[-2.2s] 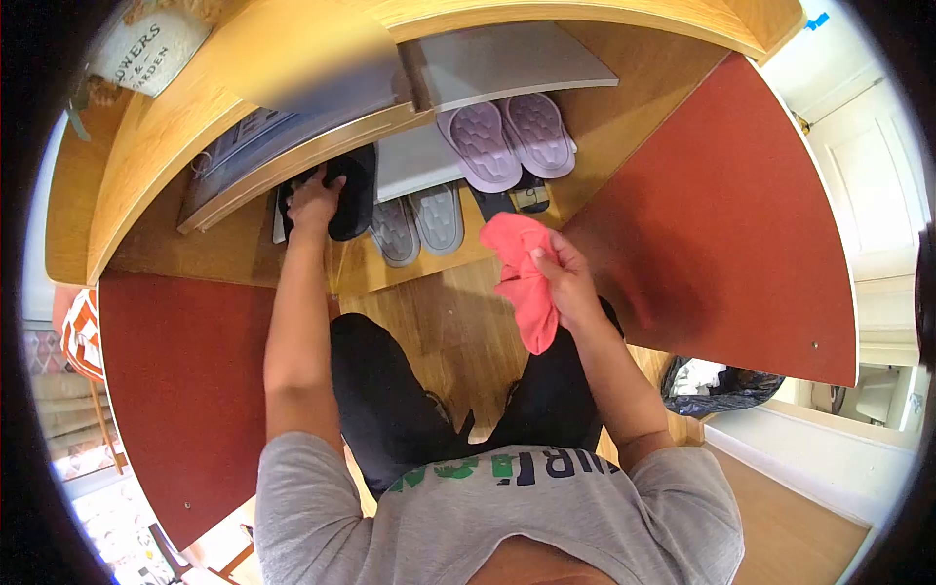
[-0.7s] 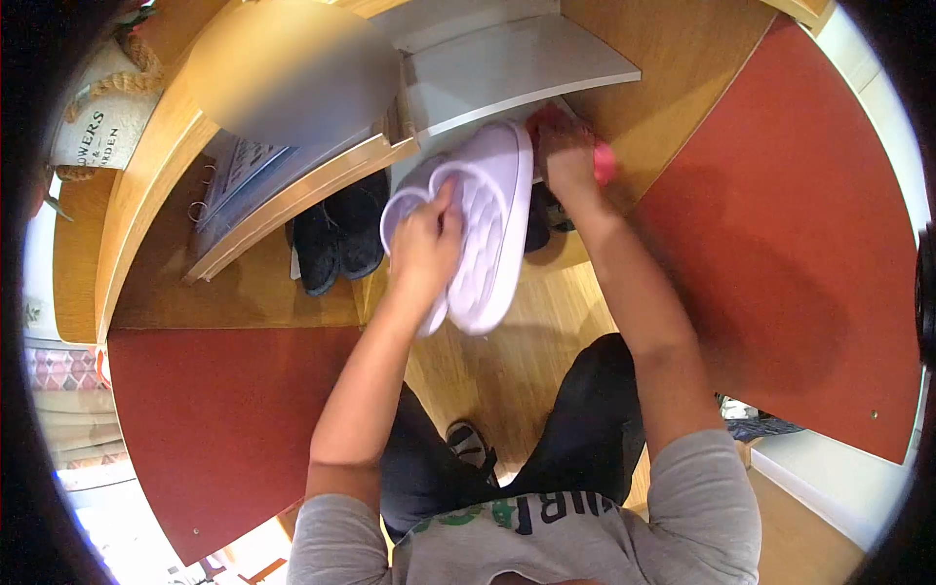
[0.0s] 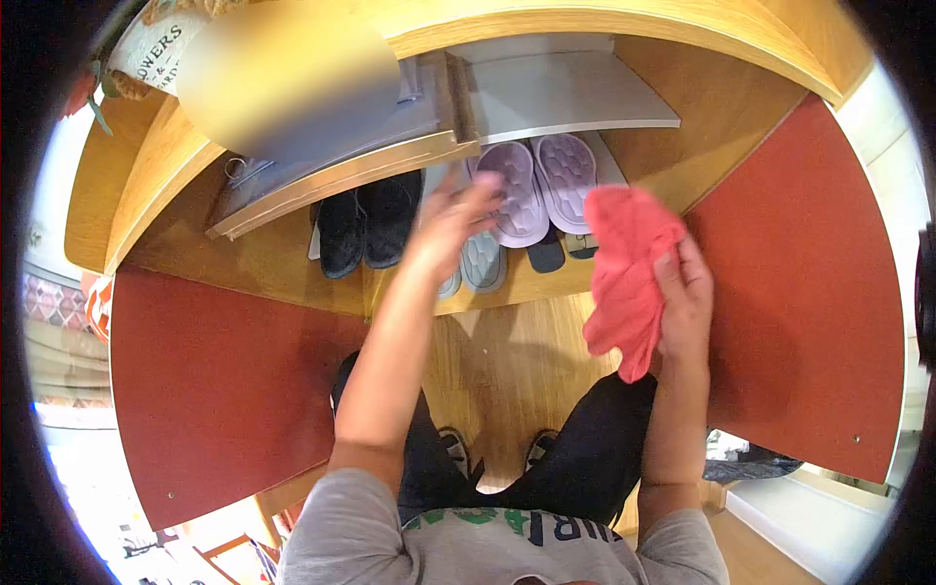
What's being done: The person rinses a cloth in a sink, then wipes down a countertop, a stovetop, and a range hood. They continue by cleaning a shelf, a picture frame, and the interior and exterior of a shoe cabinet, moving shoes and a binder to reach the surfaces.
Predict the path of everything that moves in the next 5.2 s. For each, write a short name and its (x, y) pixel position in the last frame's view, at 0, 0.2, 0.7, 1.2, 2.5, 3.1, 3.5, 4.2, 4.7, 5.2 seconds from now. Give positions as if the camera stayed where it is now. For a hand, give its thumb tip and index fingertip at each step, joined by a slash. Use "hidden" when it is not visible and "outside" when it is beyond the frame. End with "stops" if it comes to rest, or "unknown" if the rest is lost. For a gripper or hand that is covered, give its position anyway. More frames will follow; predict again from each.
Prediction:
red cleaning cloth: (629, 271) (569, 144) (570, 102) hidden (511, 295) (494, 244) (442, 294) (538, 282) (539, 289) (561, 289)
stack of gold frames and ring-bound sheets: (344, 154) (342, 146) (338, 156) (329, 187) (352, 146) stops
pair of gray slippers: (472, 268) (472, 268) (472, 268) (472, 268) (464, 258) (383, 307) (389, 303) (430, 268) (411, 269) (415, 268)
left hand: (481, 171)/(475, 160) (291, 190)/(316, 179) (280, 193)/(305, 191) (267, 233)/(289, 228) (475, 260)/(468, 241) (368, 269)/(362, 260) (374, 259)/(365, 255) (424, 250)/(414, 235) (417, 256)/(404, 239) (434, 258)/(412, 228)
right hand: (652, 243)/(646, 216) (592, 124)/(591, 97) (548, 21)/(561, 2) (400, 45)/(403, 24) (508, 273)/(513, 262) (445, 231)/(452, 215) (408, 310)/(403, 302) (545, 285)/(531, 270) (555, 298)/(540, 283) (571, 288)/(561, 269)

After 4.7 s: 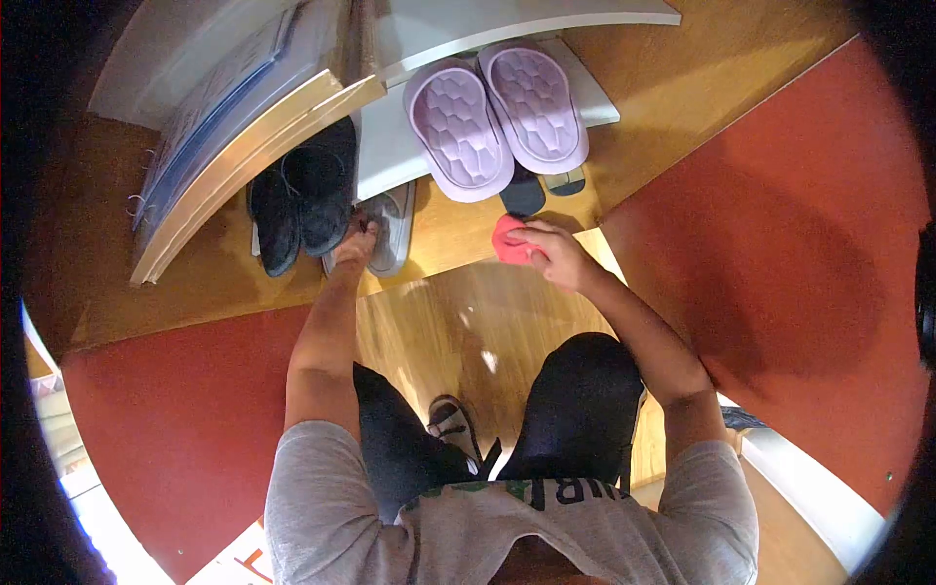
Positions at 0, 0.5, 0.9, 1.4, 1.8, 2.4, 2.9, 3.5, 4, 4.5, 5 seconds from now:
red cleaning cloth: (512, 241) (537, 239) (585, 277) (555, 204) (583, 267) (609, 334) (701, 401) hidden (897, 230) (808, 292) (692, 265)
pair of black flip-flops: (541, 186) (541, 186) (543, 181) (479, 282) (466, 300) (510, 206) (505, 199) (502, 190) stops
red and white cabinet door: (782, 271) (782, 271) (782, 271) (782, 271) (782, 271) (782, 271) (782, 271) (836, 280) (847, 295) (895, 304) (872, 277)
left hand: (375, 219)/(359, 202) (390, 221)/(358, 192) (555, 172)/(546, 147) (467, 278)/(470, 260) (450, 297)/(454, 279) (501, 153)/(490, 139) (508, 178)/(501, 158) unknown
right hand: (533, 250)/(511, 234) (550, 237)/(535, 214) (594, 276)/(590, 248) (560, 231)/(555, 201) (504, 127)/(516, 94) (606, 345)/(612, 320) (730, 396)/(728, 385) (869, 315)/(917, 274) (821, 254)/(838, 189) (802, 326)/(805, 304) (668, 263)/(659, 228)

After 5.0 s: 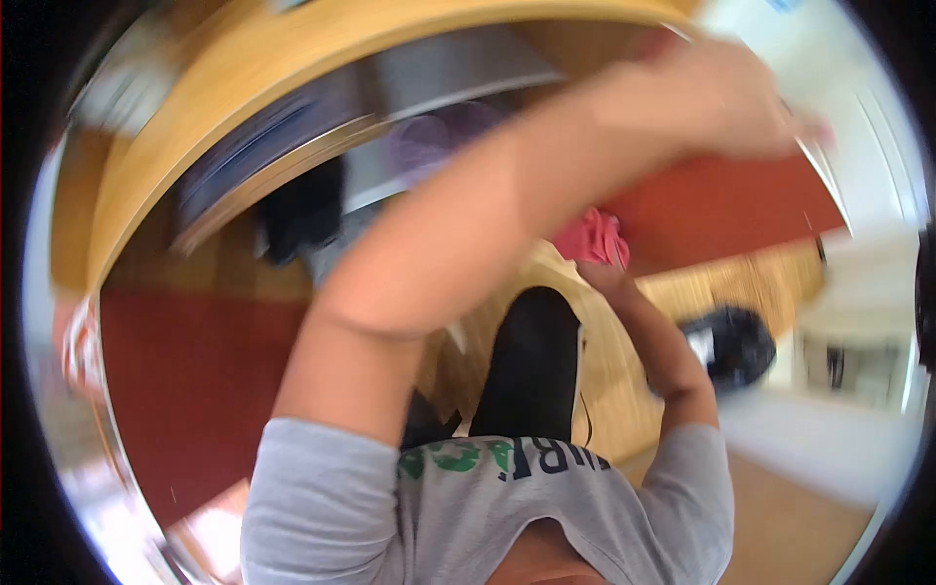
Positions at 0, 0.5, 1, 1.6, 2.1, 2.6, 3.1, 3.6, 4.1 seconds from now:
red cleaning cloth: (594, 240) (210, 359) (248, 374) (244, 322) (499, 352) (704, 284) (618, 294) (393, 316) (333, 240)
red and white cabinet door: (702, 197) (594, 201) (594, 201) (594, 201) (594, 201) (676, 172) (454, 338) (412, 176) (409, 169)
red and white cabinet door: (190, 395) (190, 395) (208, 407) (232, 396) (255, 349) (249, 270) (252, 247) (247, 237) (243, 230)
right hand: (577, 242)/(566, 216) (222, 342)/(187, 313) (258, 414)/(240, 380) (259, 352)/(243, 333) (482, 334)/(483, 343) (729, 239)/(712, 241) (684, 272)/(663, 250) (357, 247)/(363, 246) (289, 180)/(324, 141)

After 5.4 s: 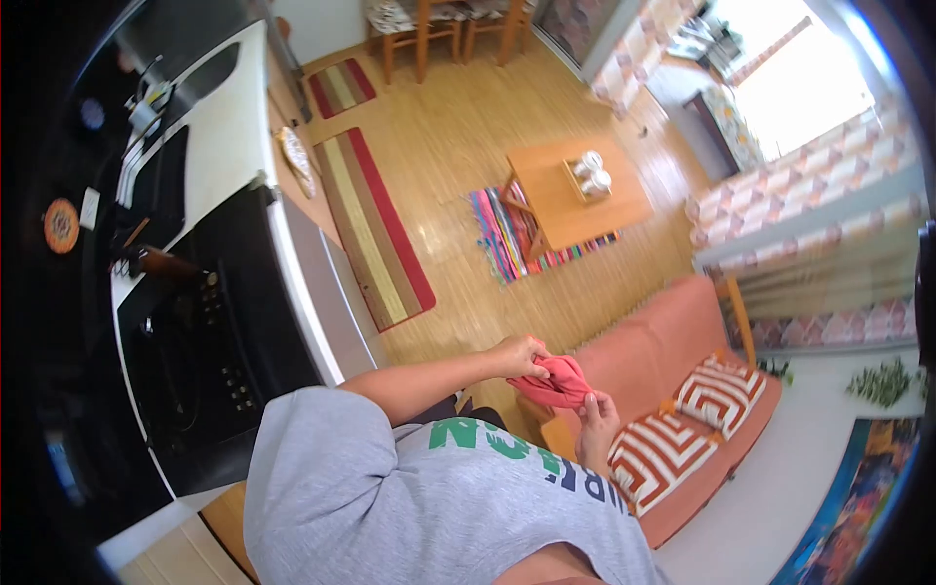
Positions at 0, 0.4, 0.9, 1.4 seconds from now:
red cleaning cloth: (556, 382) (453, 238) (407, 92) (348, 15)
left hand: (546, 374)/(547, 359) (448, 210)/(448, 198) (389, 81)/(394, 74) (330, 19)/(329, 16)
right hand: (590, 394)/(588, 393) (492, 236)/(488, 231) (417, 72)/(389, 93) outside

